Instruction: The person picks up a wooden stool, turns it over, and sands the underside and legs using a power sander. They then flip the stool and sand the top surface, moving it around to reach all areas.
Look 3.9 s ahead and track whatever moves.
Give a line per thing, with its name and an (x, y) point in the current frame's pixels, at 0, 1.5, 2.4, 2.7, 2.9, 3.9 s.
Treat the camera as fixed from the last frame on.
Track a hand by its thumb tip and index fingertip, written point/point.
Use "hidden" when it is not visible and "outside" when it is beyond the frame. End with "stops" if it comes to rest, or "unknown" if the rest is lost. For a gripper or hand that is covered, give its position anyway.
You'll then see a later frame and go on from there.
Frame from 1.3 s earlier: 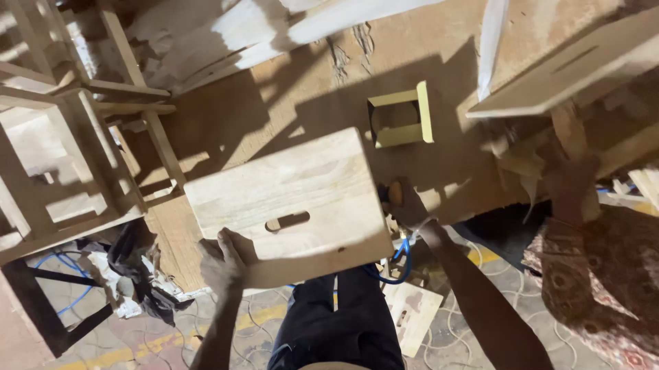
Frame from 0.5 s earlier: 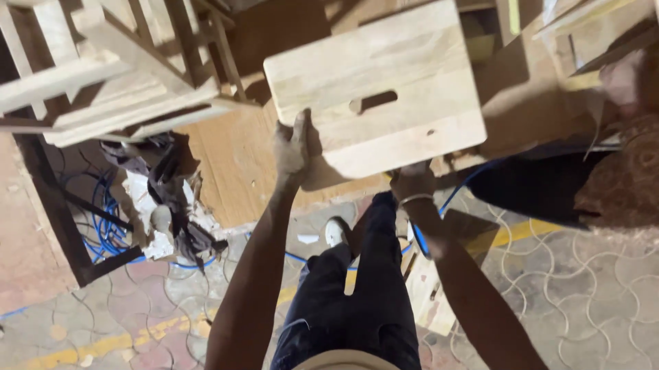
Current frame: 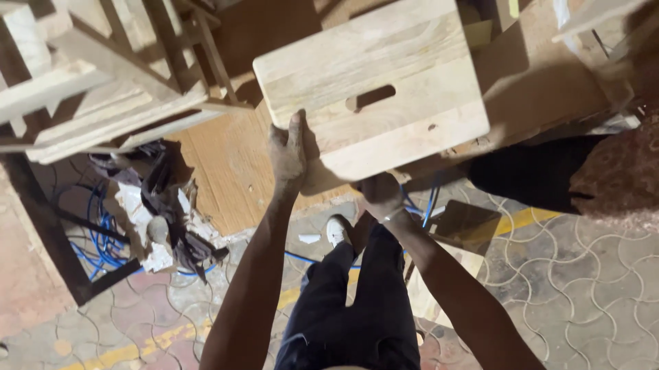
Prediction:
wooden stool with slotted seat: (371, 95) (380, 84) outside (88, 11) outside outside
yellow and orange power sander: (371, 185) hidden hidden hidden hidden (156, 109)
blue air hose: (424, 211) (221, 187) stops
left hand: (297, 117)/(297, 115) (265, 167)/(281, 168) (75, 217)/(73, 189) (17, 209)/(12, 192) outside outside
right hand: (359, 178)/(363, 171) (529, 23)/(481, 36) (479, 39)/outside (208, 72)/(189, 19) (106, 137)/(85, 111) (30, 111)/(19, 68)

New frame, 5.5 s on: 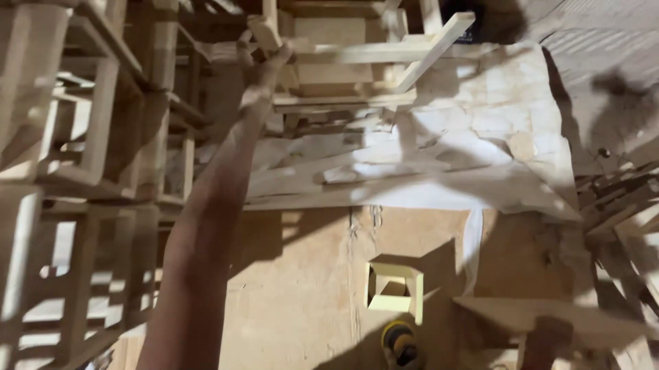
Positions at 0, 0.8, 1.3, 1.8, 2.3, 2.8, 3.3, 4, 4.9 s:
second wooden stool with slotted seat: (345, 51) (321, 246) (299, 347) (293, 338) (299, 340) (293, 345) (286, 345) (287, 348) (287, 362)
yellow and orange power sander: (399, 342) outside outside outside outside outside outside outside outside
left hand: (245, 43)/(252, 43) (241, 330)/(218, 300) outside outside outside outside outside outside outside
right hand: (504, 290)/(546, 287) (457, 369)/(490, 363) outside outside outside outside outside outside outside

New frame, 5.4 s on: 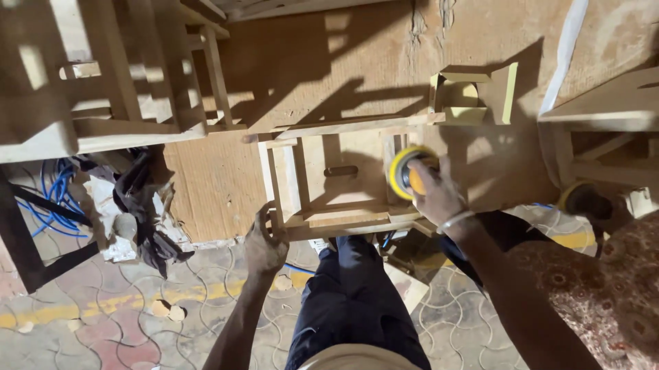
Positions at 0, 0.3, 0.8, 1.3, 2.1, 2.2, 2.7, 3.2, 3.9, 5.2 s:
second wooden stool with slotted seat: (345, 177) (345, 181) (346, 181) (347, 181) (344, 178) (345, 177) (345, 177) (360, 183) (375, 175) (364, 171)
yellow and orange power sander: (414, 173) (450, 142) (451, 137) (377, 146) (386, 127) (392, 127) (340, 125) (284, 163) (297, 183) (247, 155)
blue air hose: (389, 242) (463, 254) (452, 251) (381, 239) (407, 217) (434, 200) (366, 234) (348, 257) (306, 255) (333, 266)
left hand: (282, 227)/(270, 203) (280, 230)/(269, 203) (282, 230)/(271, 203) (288, 233)/(271, 206) (292, 232)/(275, 204) (289, 229)/(272, 203) (283, 227)/(269, 204) (262, 216)/(253, 207) (262, 215)/(277, 208) (290, 222)/(297, 208)
right hand: (415, 194)/(413, 166) (441, 159)/(465, 120) (446, 153)/(467, 113) (374, 161)/(390, 124) (385, 140)/(403, 103) (383, 133)/(396, 96) (344, 146)/(344, 112) (294, 179)/(278, 146) (292, 195)/(308, 168) (261, 175)/(235, 139)

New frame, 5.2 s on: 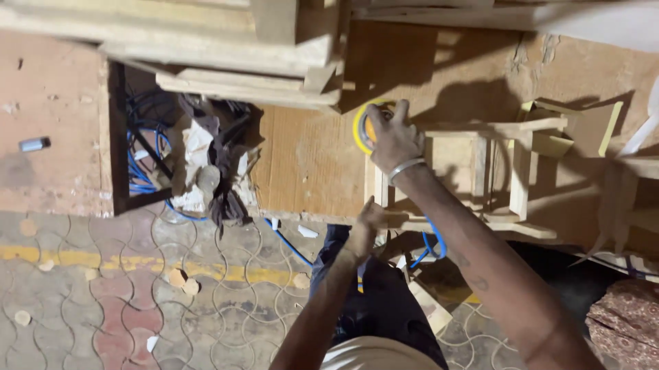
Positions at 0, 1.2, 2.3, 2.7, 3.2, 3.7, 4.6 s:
second wooden stool with slotted seat: (448, 175) (404, 171) (456, 211) stops
yellow and orange power sander: (375, 127) (445, 276) (410, 188) (404, 220) (437, 196) (426, 223) (422, 204)
blue air hose: (435, 242) (489, 254) (499, 323) (505, 344) (427, 311) (367, 244) (446, 309)
left hand: (375, 206)/(373, 200) (360, 173)/(349, 171) outside/(493, 358) (500, 368)/(501, 369) outside/(405, 334) (418, 257)/(401, 247) (408, 359)/(410, 352)
right hand: (379, 148)/(371, 110) (439, 298)/(456, 268) (424, 206)/(409, 187) (414, 238)/(396, 230) (430, 210)/(447, 187) (430, 211)/(440, 226) (425, 190)/(443, 178)

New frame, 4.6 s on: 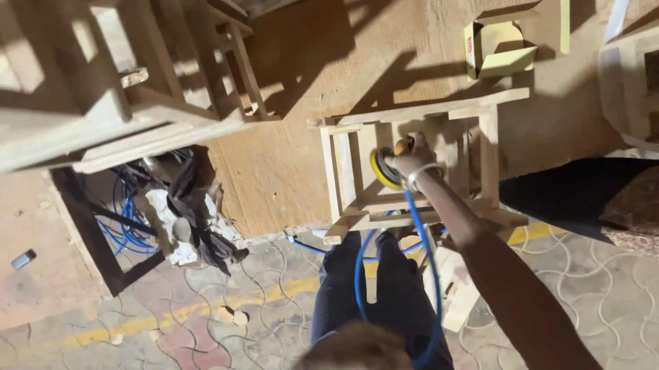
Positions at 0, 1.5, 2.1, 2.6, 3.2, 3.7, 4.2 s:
second wooden stool with slotted seat: (412, 166) (371, 186) (373, 189) (376, 190) (382, 194) (382, 192) (376, 195)
yellow and orange power sander: (391, 164) (435, 208) (430, 210) (422, 225) (437, 228) (403, 261) (414, 243)
blue air hose: (432, 277) (404, 257) (482, 193) (471, 219) (418, 269) (444, 256) (454, 255)
left hand: (388, 352)/(394, 341) (314, 154)/(301, 152) (309, 156)/(297, 161) (311, 156)/(299, 161) (318, 150)/(304, 158) (313, 148)/(303, 157) (312, 146)/(303, 153)
right hand: (387, 149)/(404, 126) (427, 219)/(436, 215) (429, 229)/(432, 223) (418, 231)/(424, 221) (434, 231)/(449, 223) (400, 266)/(419, 259) (409, 253)/(434, 233)

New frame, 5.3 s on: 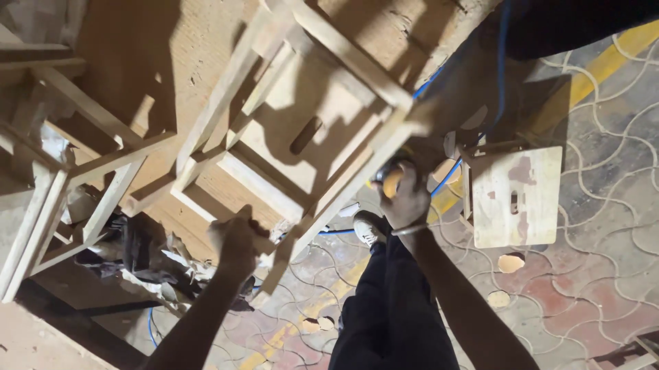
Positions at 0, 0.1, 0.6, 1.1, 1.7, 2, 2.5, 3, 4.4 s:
second wooden stool with slotted seat: (293, 144) (295, 139) (295, 133) (290, 133) (298, 131) (293, 133) (285, 139) (269, 132) (288, 120)
yellow and orange power sander: (389, 175) (380, 176) (405, 132) (333, 229) (402, 159) (337, 209) (369, 180) hidden (373, 202)
blue air hose: (448, 177) (445, 181) (421, 206) (435, 193) (449, 183) (440, 188) (438, 198) (437, 164) (440, 180)
left hand: (250, 207)/(253, 222) (252, 203)/(254, 217) (254, 202)/(258, 219) (249, 201)/(251, 214) (245, 200)/(248, 210) (238, 198)/(241, 211) (235, 210)/(243, 222) (405, 243)/(419, 221) (231, 160)/(226, 163)
right hand: (372, 184)/(404, 161) (366, 187)/(390, 159) (401, 143)/(422, 104) (337, 250)/(329, 225) (374, 169)/(411, 145) (335, 223)/(346, 199) (377, 194)/(381, 165) (425, 212)/(432, 194) (379, 212)/(397, 186)

